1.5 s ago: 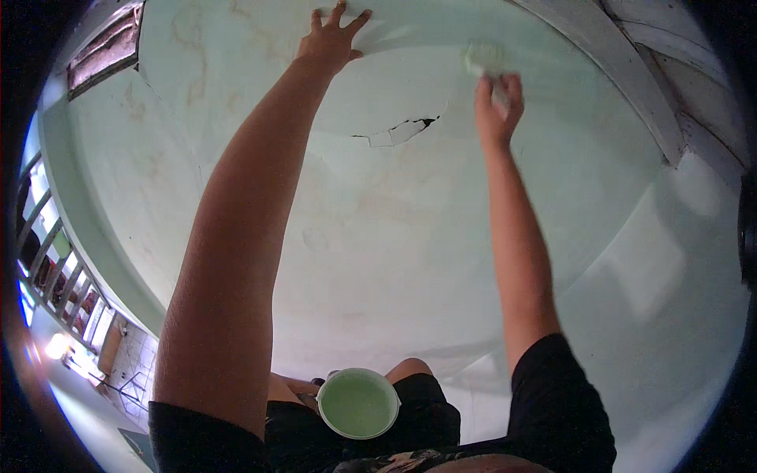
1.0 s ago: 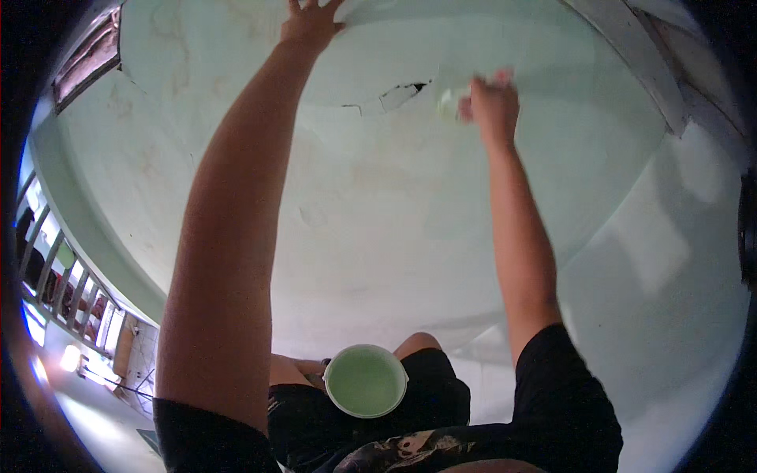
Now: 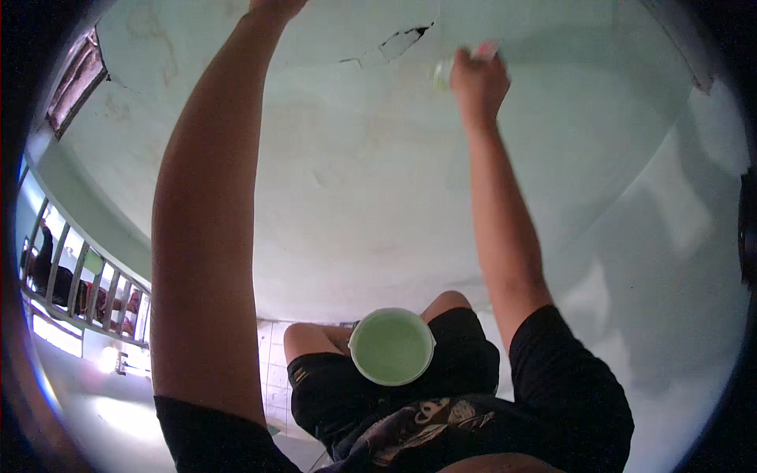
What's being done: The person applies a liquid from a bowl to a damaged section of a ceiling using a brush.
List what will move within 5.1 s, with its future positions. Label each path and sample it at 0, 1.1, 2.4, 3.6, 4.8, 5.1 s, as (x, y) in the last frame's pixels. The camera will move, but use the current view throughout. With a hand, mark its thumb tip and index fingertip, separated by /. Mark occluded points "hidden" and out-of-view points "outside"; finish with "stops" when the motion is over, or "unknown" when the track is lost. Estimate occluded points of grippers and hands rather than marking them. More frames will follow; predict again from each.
paintbrush with pale handle: (451, 72) (476, 69) (447, 173) (455, 123) (435, 167) (441, 175)
right hand: (464, 53)/(473, 62) (467, 81)/(472, 89) (442, 173)/(443, 175) (461, 160)/(450, 142) (447, 197)/(440, 182) (447, 211)/(442, 196)

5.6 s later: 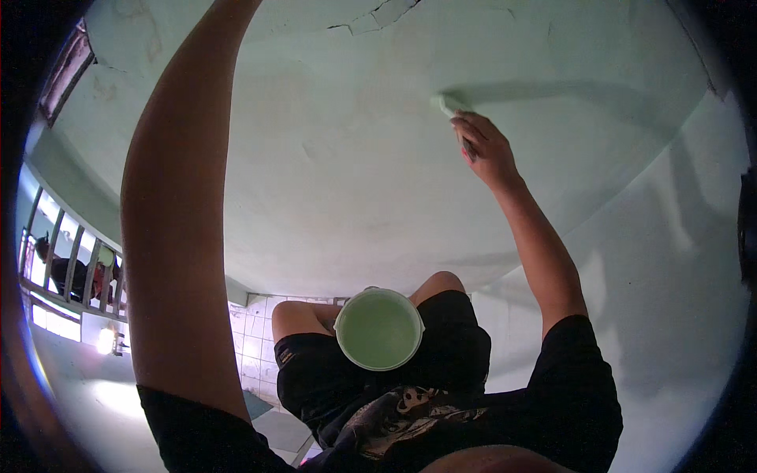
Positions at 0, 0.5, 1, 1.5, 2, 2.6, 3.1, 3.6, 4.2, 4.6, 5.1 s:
paintbrush with pale handle: (455, 112) (444, 156) (451, 114) outside (461, 30) outside outside outside outside outside outside
right hand: (459, 145)/(452, 127) (447, 171)/(441, 164) (460, 152)/(450, 133) outside (486, 49)/(475, 36) outside outside outside outside outside outside

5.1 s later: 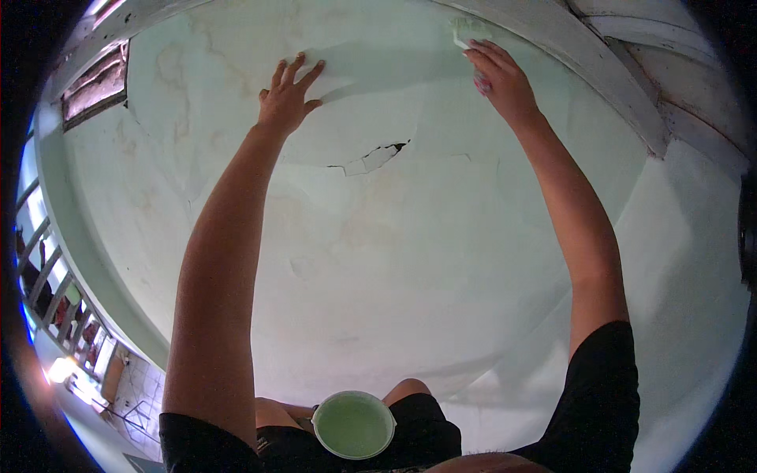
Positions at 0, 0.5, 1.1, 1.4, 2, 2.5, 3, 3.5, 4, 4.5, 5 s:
paintbrush with pale handle: (471, 44) (471, 98) (465, 94) (465, 41) (441, 168) (436, 178) (410, 271) (414, 272) (439, 199) (393, 309) (472, 99)
right hand: (480, 76)/(470, 53) (484, 133)/(473, 116) (485, 119)/(471, 97) (472, 77)/(464, 51) (451, 173)/(443, 164) (440, 214)/(433, 194) (420, 288)/(415, 281) (414, 303)/(408, 287) (449, 223)/(440, 210) (402, 319)/(399, 313) (471, 131)/(465, 120)

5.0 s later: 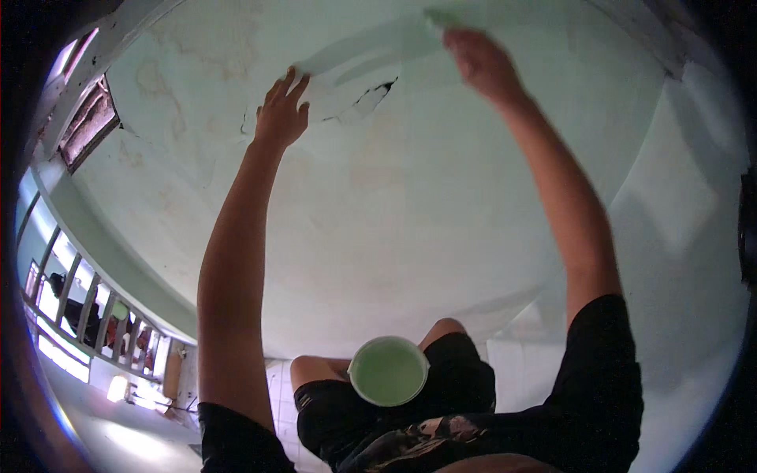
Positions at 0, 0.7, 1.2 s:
paintbrush with pale handle: (444, 30) outside (426, 228)
left hand: (302, 105)/(303, 76) (310, 119)/(301, 87) (316, 192)/(318, 178)
right hand: (450, 60)/(442, 51) outside (435, 247)/(432, 238)

